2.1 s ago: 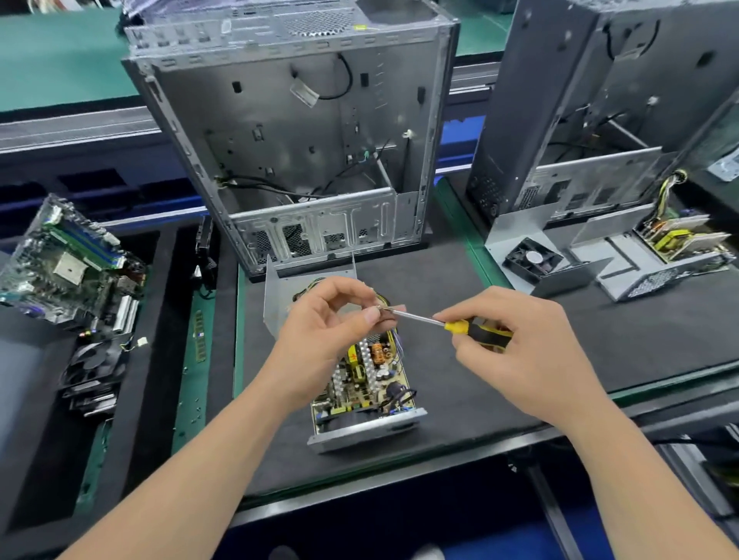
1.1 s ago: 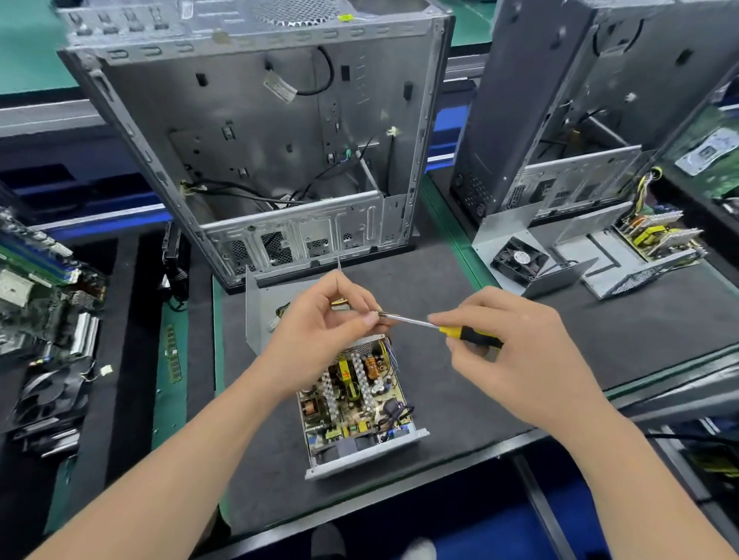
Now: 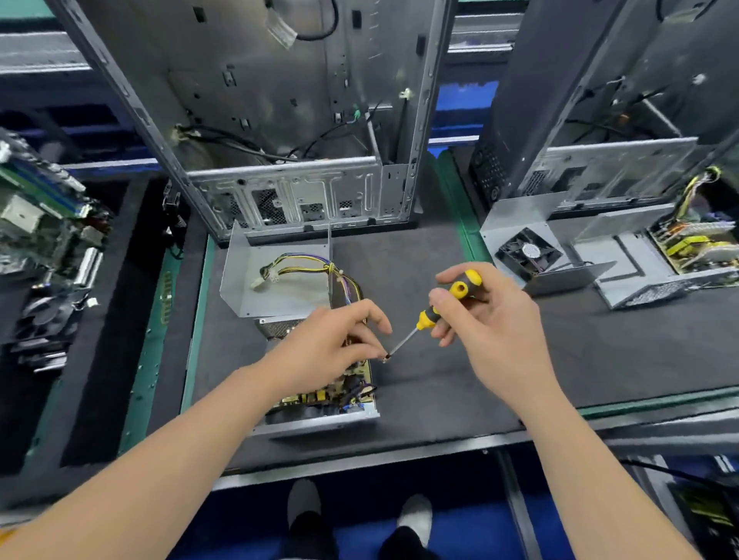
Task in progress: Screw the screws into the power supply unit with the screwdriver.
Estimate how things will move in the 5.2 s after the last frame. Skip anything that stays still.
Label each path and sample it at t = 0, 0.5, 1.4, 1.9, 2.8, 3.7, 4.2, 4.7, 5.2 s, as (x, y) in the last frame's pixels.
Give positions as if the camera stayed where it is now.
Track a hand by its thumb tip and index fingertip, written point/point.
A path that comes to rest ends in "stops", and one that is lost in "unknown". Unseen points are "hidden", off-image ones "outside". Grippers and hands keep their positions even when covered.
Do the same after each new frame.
yellow and black screwdriver: (427, 319) (435, 329) (411, 352) (397, 364) (382, 354) (352, 371) (368, 382) stops
small screw: (387, 356) (400, 370) (381, 388) (366, 399) hidden hidden hidden hidden hidden
left hand: (377, 350)/(385, 333) (379, 373)/(378, 371) (363, 388)/(361, 390) (351, 383)/(352, 385) (358, 385)/(366, 382) (350, 378)/(351, 381) (374, 391)/(376, 378) (381, 393)/(369, 382) (379, 389)/(368, 379)
right hand: (437, 293)/(442, 285) (443, 304)/(446, 296) (416, 331)/(420, 321) (400, 348)/(402, 337) (351, 365)/(388, 354) (340, 393)/(347, 373) (344, 365)/(394, 366) (341, 368)/(400, 364) (340, 358)/(395, 355)

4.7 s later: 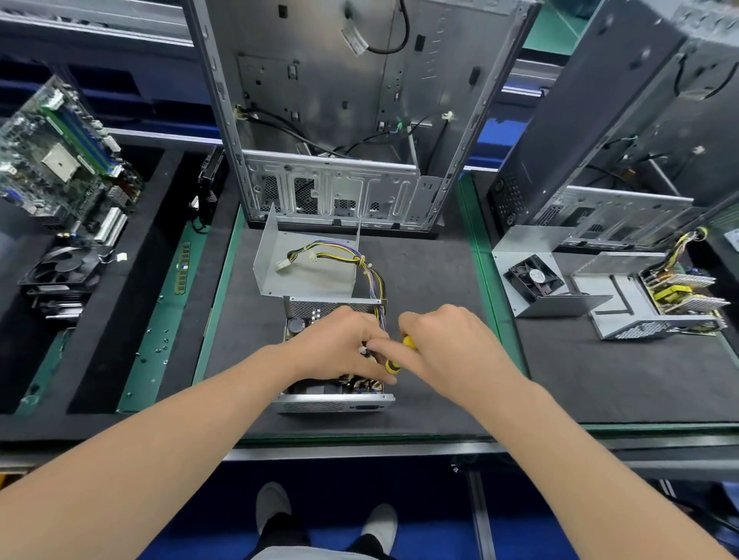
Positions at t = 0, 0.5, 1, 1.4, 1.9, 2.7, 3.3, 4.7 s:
yellow and black screwdriver: (394, 365) (392, 361) (395, 362) (390, 360) (393, 361) (388, 359) (390, 360) (256, 298)
left hand: (397, 379)/(388, 368) (395, 376)/(387, 365) (393, 375)/(388, 367) (394, 374)/(389, 369) (390, 371)/(392, 366) (393, 372)/(383, 366) (394, 373)/(394, 360) (229, 263)/(236, 241)
right hand: (371, 348)/(426, 352) (371, 338)/(423, 342) (373, 339)/(424, 341) (384, 349)/(397, 342) (385, 338)/(416, 341) (385, 353)/(381, 344) (397, 348)/(387, 339) (253, 316)/(256, 280)

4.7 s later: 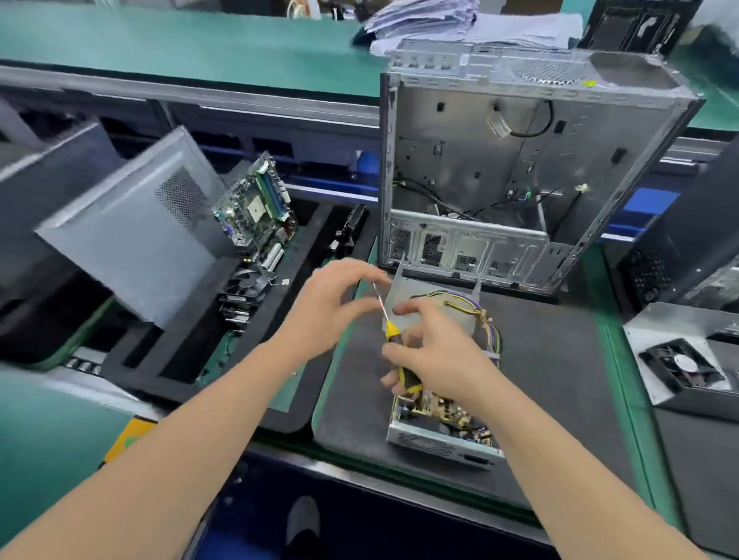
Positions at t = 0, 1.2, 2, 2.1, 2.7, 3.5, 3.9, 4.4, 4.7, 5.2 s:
yellow and black screwdriver: (393, 331) (338, 319) stops
left hand: (375, 300)/(384, 283) (253, 309)/(264, 304) (250, 313)/(261, 309) stops
right hand: (389, 346)/(394, 316) (337, 322)/(337, 314) stops

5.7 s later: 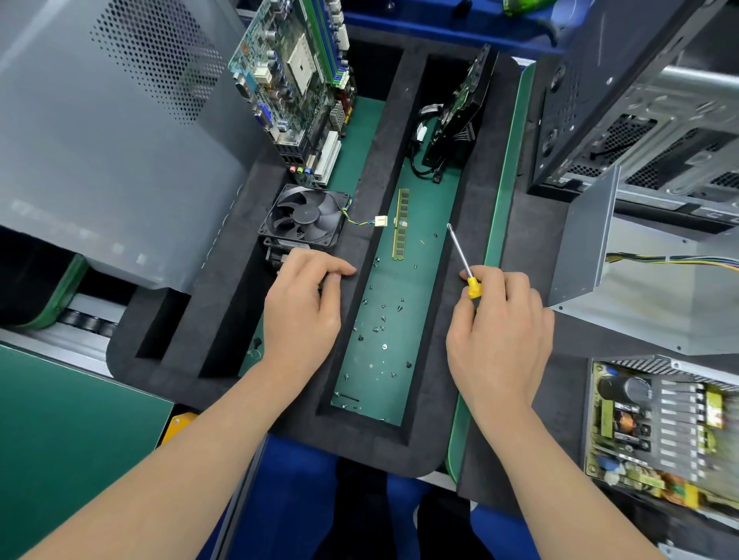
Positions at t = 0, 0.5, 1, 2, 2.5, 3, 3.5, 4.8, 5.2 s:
left hand: (327, 277)/(345, 271) (386, 305)/(398, 291) (405, 301)/(405, 281) (399, 282)/(410, 281) (414, 270)/(434, 220) (411, 303)/(394, 254) (393, 342)/(390, 283) (366, 271)/(387, 243) (345, 260)/(377, 249)

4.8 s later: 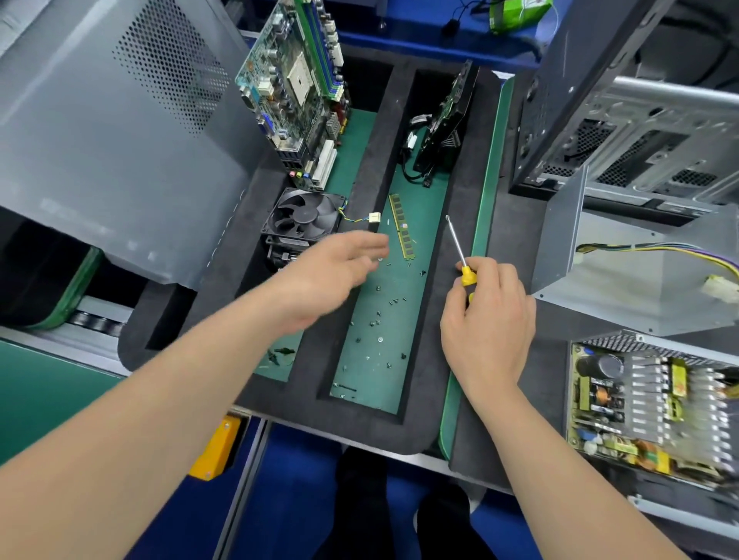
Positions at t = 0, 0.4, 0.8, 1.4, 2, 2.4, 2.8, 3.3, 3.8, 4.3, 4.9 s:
yellow and black screwdriver: (468, 276) (470, 277) (469, 277) (469, 278) (469, 278) (468, 277) (467, 277) (467, 276) (473, 275) (616, 277) outside
left hand: (361, 265)/(380, 240) (342, 255)/(371, 245) (377, 306)/(394, 287) (379, 357)/(390, 306) (378, 363)/(383, 315) (374, 361)/(402, 315) (373, 358)/(380, 306) (352, 353)/(378, 322) (386, 311)/(396, 300) (541, 256)/(523, 221) outside
right hand: (467, 287)/(465, 274) (468, 288)/(466, 275) (467, 288)/(465, 276) (468, 288)/(464, 278) (467, 288)/(464, 277) (466, 287)/(463, 277) (466, 287)/(462, 277) (467, 288)/(463, 278) (467, 281)/(470, 266) (614, 278)/(595, 265) outside

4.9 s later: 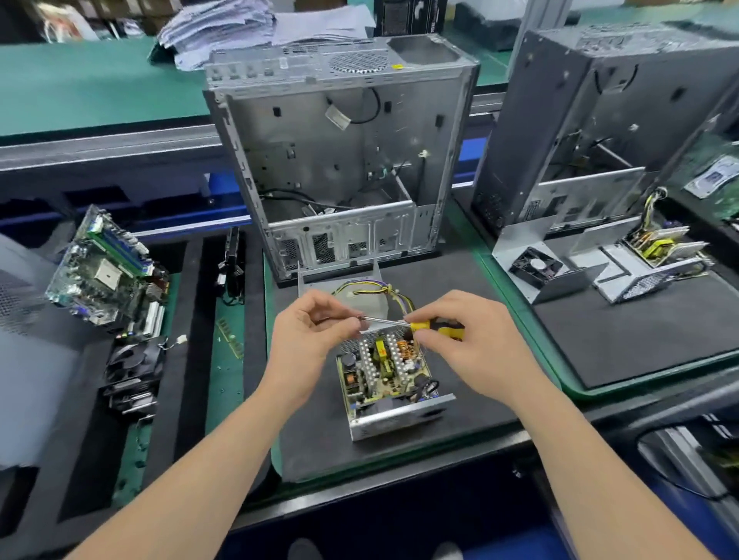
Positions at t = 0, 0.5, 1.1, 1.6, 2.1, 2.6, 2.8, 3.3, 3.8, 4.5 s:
yellow and black screwdriver: (419, 327) (476, 310) (475, 302) (465, 277) (483, 277) (499, 276) (504, 278) (512, 284) stops
small screw: (363, 320) (423, 314) (426, 303) (431, 300) (443, 304) (460, 301) (465, 303) (475, 309) stops
left hand: (356, 328)/(343, 315) (412, 319)/(415, 310) (414, 307)/(415, 302) (430, 302)/(418, 295) (389, 296)/(398, 287) (407, 296)/(415, 299) (422, 304)/(433, 299) (440, 331)/(447, 305) (416, 329)/(436, 310) (447, 337)/(444, 291)
right hand: (419, 332)/(406, 322) (475, 317)/(462, 304) (478, 287)/(482, 295) (476, 252)/(479, 270) (494, 249)/(493, 262) (510, 250)/(510, 264) (515, 253)/(514, 265) (522, 258)/(527, 271) stops

